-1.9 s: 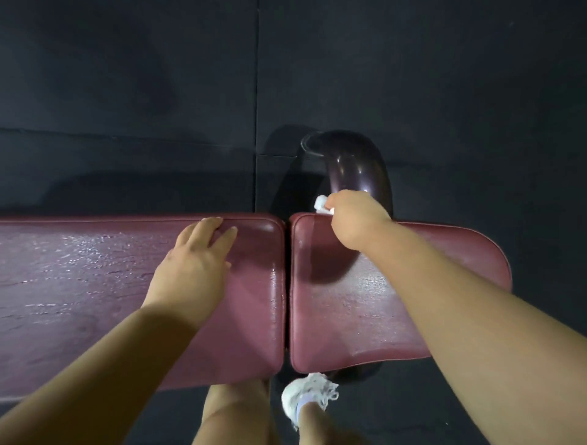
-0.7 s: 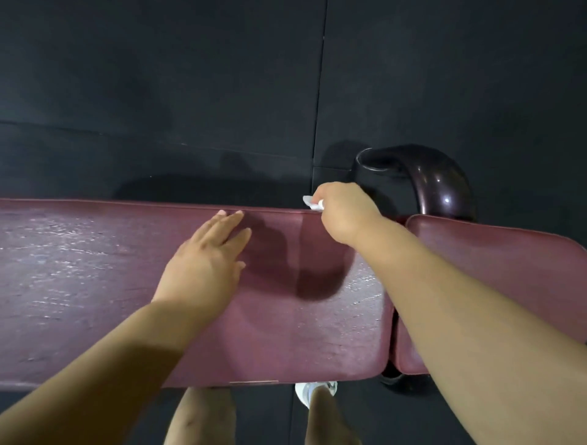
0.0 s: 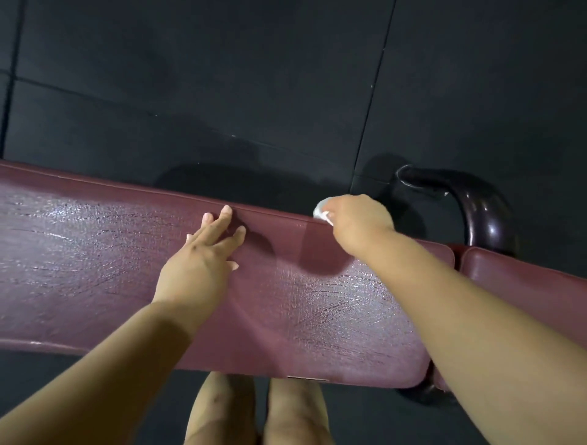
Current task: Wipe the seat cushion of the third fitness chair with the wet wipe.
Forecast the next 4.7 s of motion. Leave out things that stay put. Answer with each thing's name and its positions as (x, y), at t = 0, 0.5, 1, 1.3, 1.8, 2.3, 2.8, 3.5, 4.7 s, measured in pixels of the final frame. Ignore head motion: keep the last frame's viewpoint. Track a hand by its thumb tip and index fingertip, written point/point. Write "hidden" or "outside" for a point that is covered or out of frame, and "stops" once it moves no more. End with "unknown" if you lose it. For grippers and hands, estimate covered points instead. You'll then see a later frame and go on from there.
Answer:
crumpled white wet wipe: (322, 211) (315, 208) (192, 186) (198, 187) (37, 161) (44, 158) (85, 168) outside outside
left hand: (233, 257)/(244, 225) (217, 256)/(224, 213) (129, 243)/(125, 209) (58, 238)/(62, 188) outside outside outside outside outside
right hand: (337, 219)/(322, 217) (331, 211)/(325, 209) (199, 189)/(196, 202) (204, 187)/(212, 195) (40, 156)/(55, 173) (62, 160)/(62, 162) (87, 164)/(95, 167) outside outside

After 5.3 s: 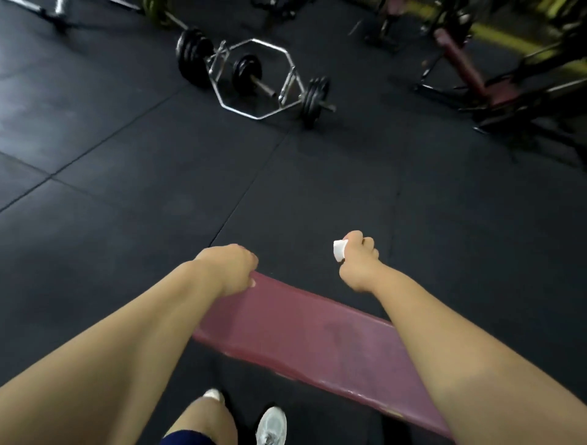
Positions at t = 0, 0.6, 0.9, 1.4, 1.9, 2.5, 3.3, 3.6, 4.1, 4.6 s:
crumpled white wet wipe: (340, 250) outside hidden hidden hidden hidden hidden hidden hidden hidden
left hand: (252, 280)/(250, 269) (471, 273)/(463, 257) outside unknown
right hand: (350, 268)/(344, 242) outside unknown

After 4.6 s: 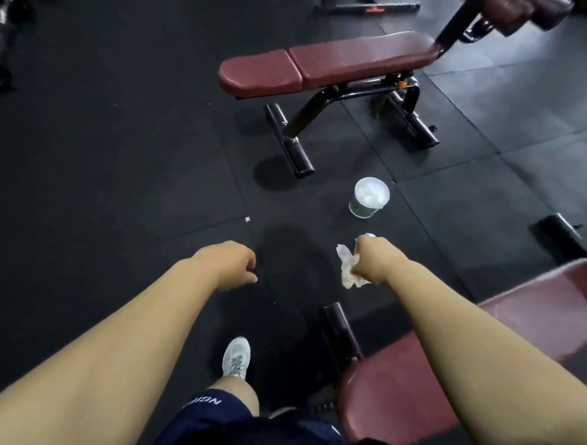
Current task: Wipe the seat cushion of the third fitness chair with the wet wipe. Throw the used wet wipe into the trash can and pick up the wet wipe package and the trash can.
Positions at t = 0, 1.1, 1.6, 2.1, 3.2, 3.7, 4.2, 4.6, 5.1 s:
crumpled white wet wipe: (349, 267) (397, 158) (380, 183) hidden hidden hidden hidden hidden hidden
blue penguin wet wipe package: (369, 236) (369, 236) (369, 236) (369, 236) (374, 248) (374, 250) (373, 248) (367, 254) (378, 238)
left hand: (258, 274)/(253, 268) (359, 143)/(356, 147) (358, 177)/(356, 179) (357, 206)/(357, 207) (366, 240)/(371, 239) (362, 243)/(372, 244) (363, 239)/(368, 241) (359, 232)/(360, 232) (369, 216)/(369, 216)
right hand: (358, 273)/(360, 271) (403, 152)/(403, 161) (382, 184)/(385, 184) (385, 208)/(383, 208) (389, 248)/(395, 247) (368, 256)/(370, 258) (377, 248)/(388, 246) (366, 250)/(377, 254) (379, 236)/(385, 237)

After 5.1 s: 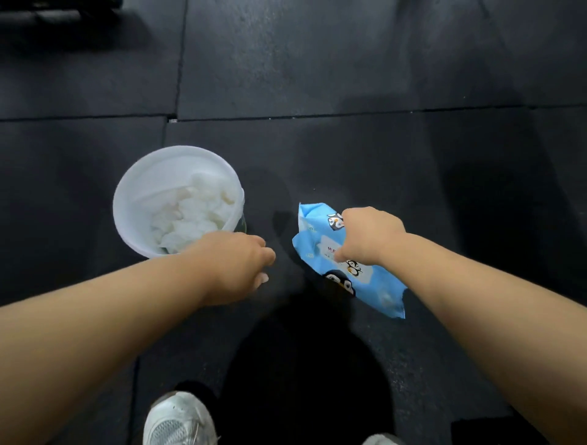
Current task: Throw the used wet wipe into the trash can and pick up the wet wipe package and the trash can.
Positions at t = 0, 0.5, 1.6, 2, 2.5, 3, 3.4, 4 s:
small white plastic trash bucket: (179, 202) (190, 207) (192, 205) (173, 193) (44, 79) hidden hidden hidden
blue penguin wet wipe package: (349, 261) (289, 204) (298, 201) (322, 180) hidden hidden hidden hidden
left hand: (272, 267)/(267, 258) (138, 215)/(119, 205) (122, 170)/(127, 169) (141, 146)/(150, 144) unknown
right hand: (339, 250)/(349, 234) (284, 189)/(304, 176) (290, 191)/(309, 175) (314, 171)/(334, 152) unknown

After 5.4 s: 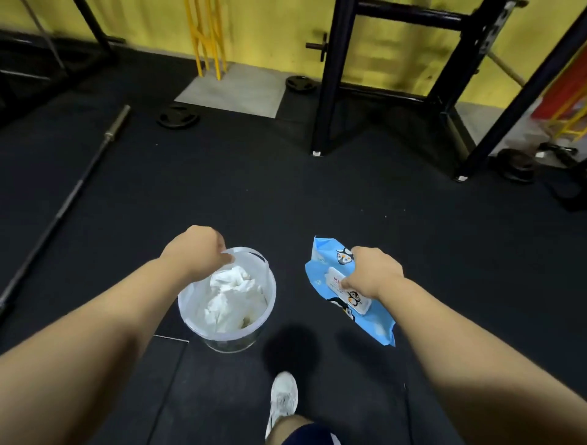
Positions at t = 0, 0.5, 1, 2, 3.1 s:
small white plastic trash bucket: (228, 298) (218, 162) (208, 88) (207, 38) (222, 49)
blue penguin wet wipe package: (350, 291) (302, 157) (283, 86) (253, 40) (250, 54)
left hand: (233, 256)/(220, 258) (215, 136)/(207, 138) (211, 71)/(203, 74) (206, 30)/(203, 32) (219, 46)/(219, 48)
right hand: (345, 280)/(354, 269) (296, 153)/(302, 143) (277, 82)/(285, 76) (249, 37)/(254, 35) (248, 53)/(252, 53)

